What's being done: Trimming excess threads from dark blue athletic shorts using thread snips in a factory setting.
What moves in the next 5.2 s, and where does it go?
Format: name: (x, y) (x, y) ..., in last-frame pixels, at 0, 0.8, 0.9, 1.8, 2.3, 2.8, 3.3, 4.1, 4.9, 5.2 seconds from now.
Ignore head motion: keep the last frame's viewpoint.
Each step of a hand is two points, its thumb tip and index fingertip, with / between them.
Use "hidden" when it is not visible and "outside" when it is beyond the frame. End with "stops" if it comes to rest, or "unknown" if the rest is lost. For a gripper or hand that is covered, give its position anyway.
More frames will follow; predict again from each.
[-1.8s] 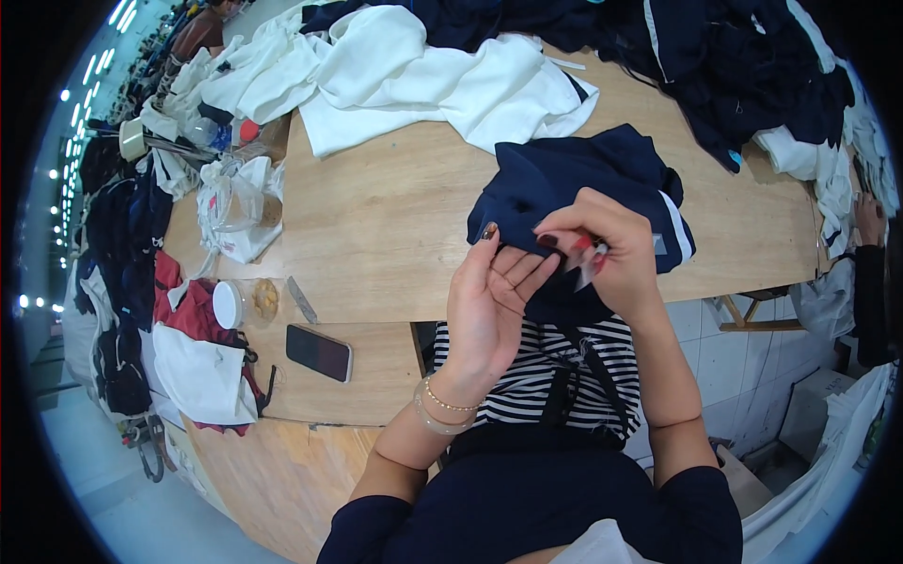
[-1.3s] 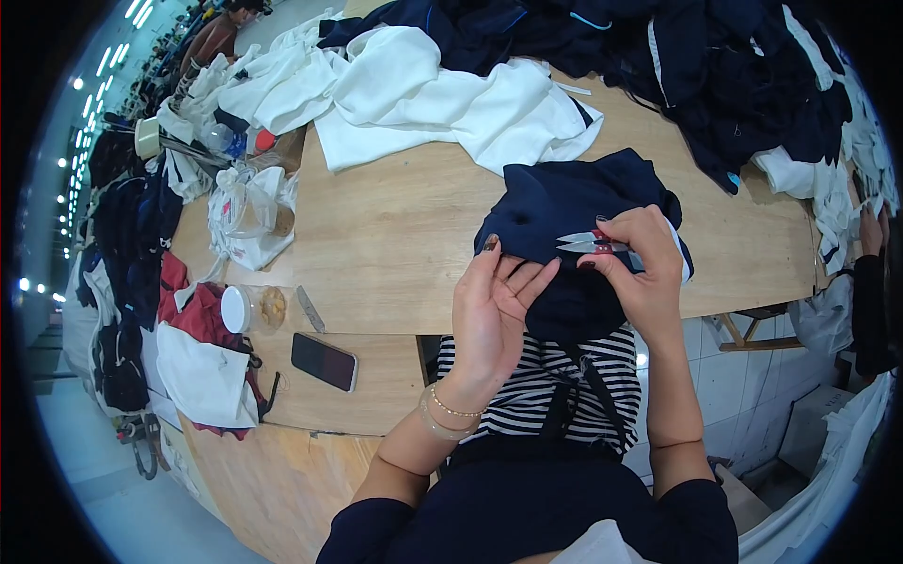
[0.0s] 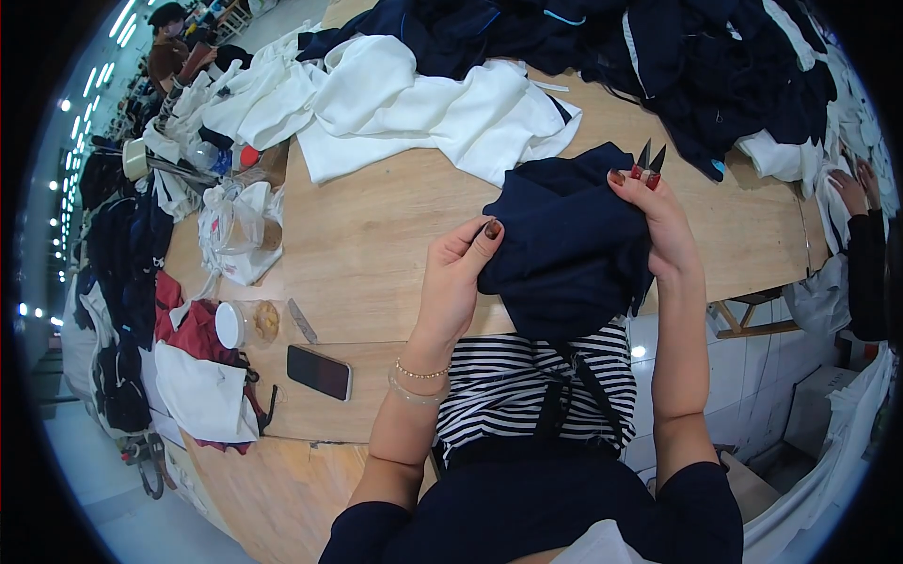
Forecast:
navy athletic shorts with white stripe: (571, 237) (558, 245) (557, 246) (556, 244) (554, 244) (556, 239) (552, 243) (548, 236) (569, 231) (559, 215)
red-handled thread snips: (646, 172) (594, 224) (581, 224) (578, 221) (587, 217) (573, 224) (607, 198) (668, 231) (656, 248) (660, 247)
left hand: (496, 229)/(513, 221) (497, 224)/(526, 214) (500, 227)/(530, 214) (497, 224)/(537, 212) (495, 223)/(534, 211) (512, 232)/(544, 227) (480, 214)/(516, 199) (407, 194)/(438, 181) (568, 270)/(553, 213) (580, 266)/(581, 242)
right hand: (613, 176)/(611, 181) (581, 237)/(598, 207) (570, 239)/(586, 208) (565, 234)/(582, 204) (571, 231)/(587, 206) (557, 241)/(578, 210) (599, 206)/(612, 196) (648, 239)/(634, 225) (637, 257)/(617, 233) (633, 249)/(619, 232)

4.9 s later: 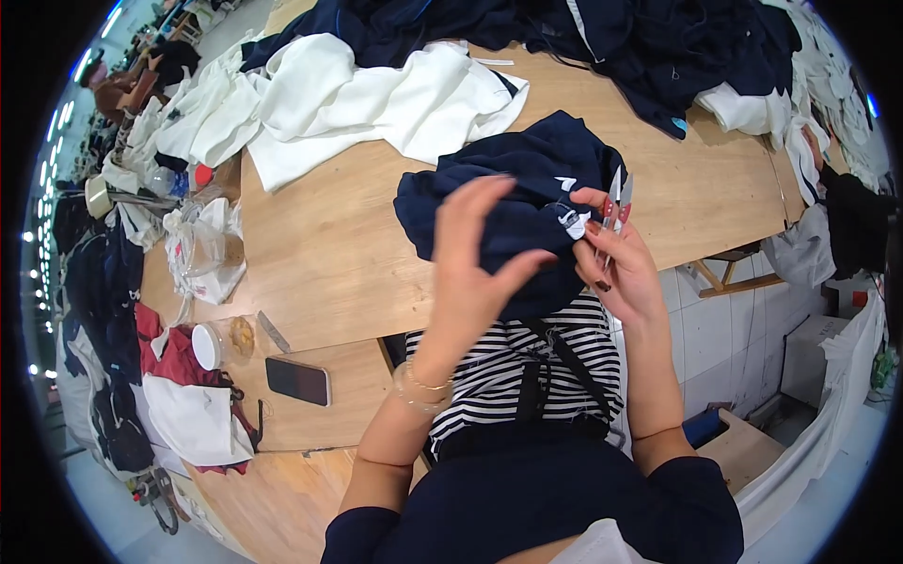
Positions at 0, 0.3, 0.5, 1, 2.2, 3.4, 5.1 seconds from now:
navy athletic shorts with white stripe: (519, 204) (506, 190) (509, 185) (506, 178) (505, 183) (511, 211) (468, 113)
red-handled thread snips: (615, 211) (619, 210) (598, 232) (598, 213) (578, 219) (654, 199) (738, 9)
left hand: (522, 245)/(497, 189) (536, 240)/(534, 215) (535, 239)/(535, 219) (539, 242)/(513, 200) (536, 241)/(533, 222) (339, 218)/(343, 207) outside
right hand: (595, 224)/(571, 200) (590, 216)/(573, 199) (558, 230)/(553, 205) (556, 219)/(555, 205) (575, 230)/(582, 208) (634, 185)/(620, 197) (713, 2)/(704, 6)

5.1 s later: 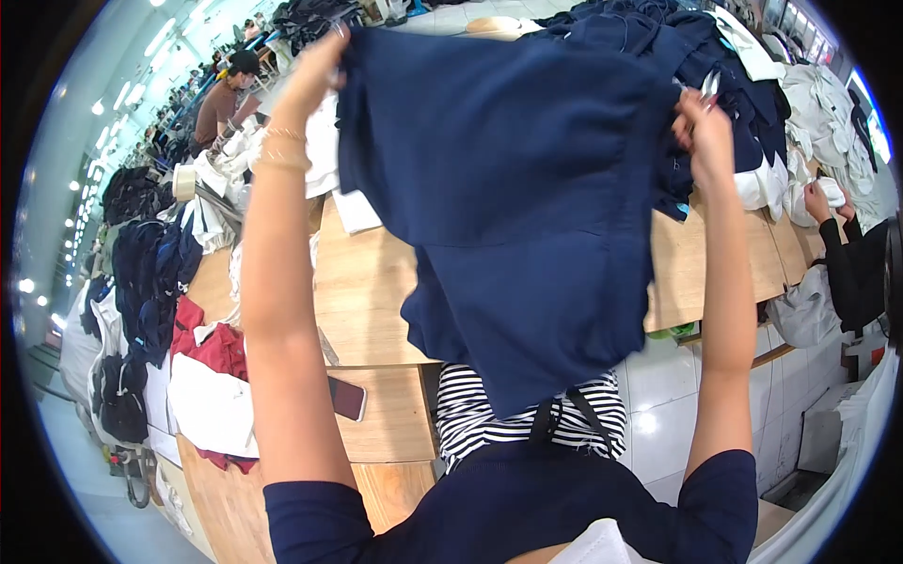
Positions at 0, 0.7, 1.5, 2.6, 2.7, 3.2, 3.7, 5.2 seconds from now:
navy athletic shorts with white stripe: (511, 197) (501, 263) (499, 250) (508, 246) (507, 248) (509, 247) (507, 248) (497, 259)
red-handled thread snips: (705, 97) (608, 316) (626, 238) (633, 263) (635, 264) (648, 276) (621, 294) (599, 248)
left hand: (337, 30)/(338, 32) (432, 396)/(427, 396) (335, 271)/(336, 268) (596, 289)/(597, 266) (599, 287)/(597, 272) (587, 272)/(589, 274) (589, 273)/(590, 275) (456, 341)/(448, 303)
right hand: (686, 97)/(681, 102) (596, 328)/(599, 309) (611, 236)/(609, 246) (617, 265)/(617, 267) (618, 265)/(617, 267) (642, 275)/(638, 271) (619, 301)/(630, 292) (607, 247)/(592, 246)

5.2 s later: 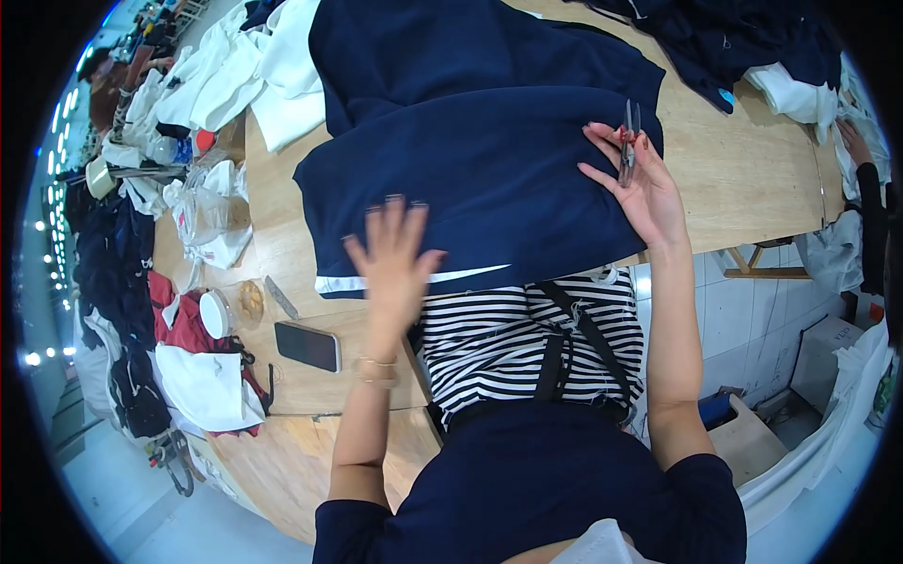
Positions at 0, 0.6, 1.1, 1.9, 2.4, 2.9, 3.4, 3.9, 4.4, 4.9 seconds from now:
navy athletic shorts with white stripe: (480, 148) (466, 155) (483, 109) (519, 96) (500, 99) stops
red-handled thread snips: (629, 140) (637, 145) (475, 190) (748, 122) (561, 248) (644, 271) (667, 199) (597, 190) stops
left hand: (436, 256)/(420, 210) (315, 263)/(329, 262) (396, 210)/(396, 200) (407, 167)/(406, 147) (483, 218)/(490, 199) (445, 183)/(464, 170) (477, 197)/(494, 188) (490, 201)/(507, 185) stops
right hand: (640, 139)/(620, 135) (651, 141)/(622, 137) (453, 216)/(445, 187) (716, 110)/(712, 105) (580, 225)/(552, 200) (618, 258)/(589, 208) (637, 213)/(653, 187) (584, 206)/(614, 179) stops

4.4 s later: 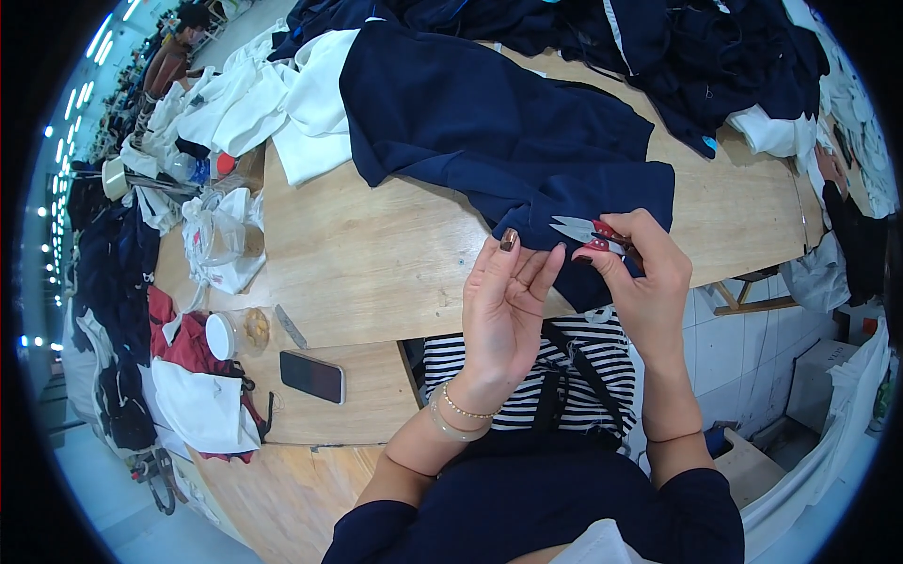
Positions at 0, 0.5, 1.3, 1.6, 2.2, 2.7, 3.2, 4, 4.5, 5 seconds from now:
red-handled thread snips: (594, 234) (594, 232) (693, 172) (621, 225) (613, 221) (609, 205) (610, 136) (587, 192) (617, 190) (584, 217)
left hand: (505, 243)/(519, 231) (509, 239)/(523, 229) (509, 237)/(524, 233) (505, 239)/(524, 233) (516, 242)/(529, 221) (514, 215)/(508, 196) (514, 231)/(537, 219) (494, 218)/(529, 213) (489, 216)/(529, 205) (503, 224)/(544, 217)
right hand: (580, 250)/(605, 228) (581, 247)/(606, 225) (668, 176)/(662, 171) (606, 241)/(631, 221) (576, 248)/(604, 214) (584, 211)/(574, 213) (580, 150)/(571, 152) (552, 213)/(545, 197) (612, 202)/(619, 191) (577, 227)/(597, 208)

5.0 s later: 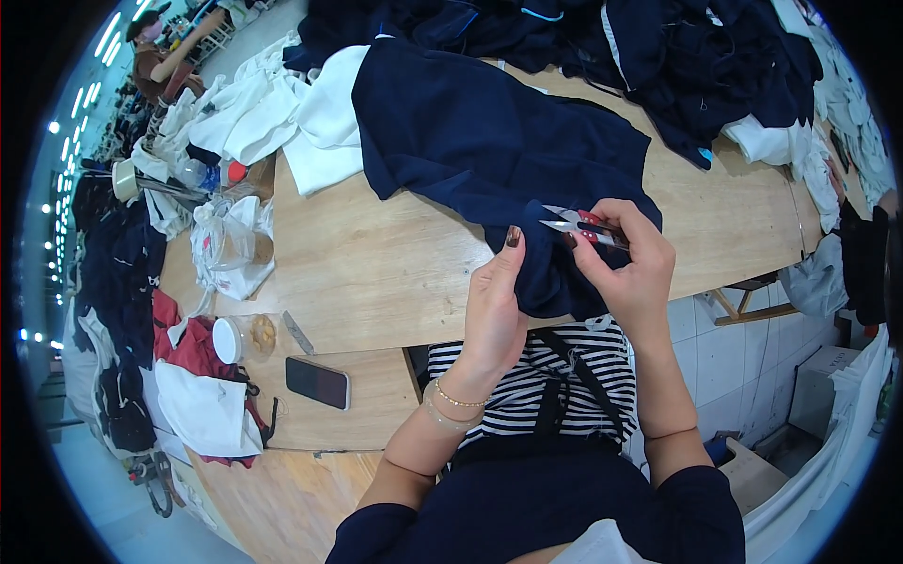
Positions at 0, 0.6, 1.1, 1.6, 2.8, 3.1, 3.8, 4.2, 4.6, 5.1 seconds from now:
navy athletic shorts with white stripe: (515, 172) (516, 170) (518, 188) (520, 185) (534, 171) (539, 172) (560, 205) (542, 242) (530, 253) (529, 242)
red-handled thread snips: (583, 227) (608, 211) (641, 282) (686, 242) (650, 256) (669, 248) (801, 161) (672, 180) (673, 185) (684, 169)
left hand: (507, 234)/(546, 227) (502, 231)/(539, 222) (416, 221)/(438, 203) (398, 224)/(416, 211) (607, 322)/(620, 279) (554, 269)/(568, 247) (322, 159)/(342, 154) (474, 205)/(475, 189) (535, 203)/(535, 201) (477, 187)/(484, 190)
right hand: (576, 236)/(595, 218) (599, 215)/(611, 212) (615, 276)/(627, 278) (667, 242)/(661, 236) (630, 286)/(622, 243) (642, 266)/(641, 249) (773, 164)/(761, 154) (656, 186)/(648, 185) (656, 186)/(648, 187) (677, 170)/(680, 164)

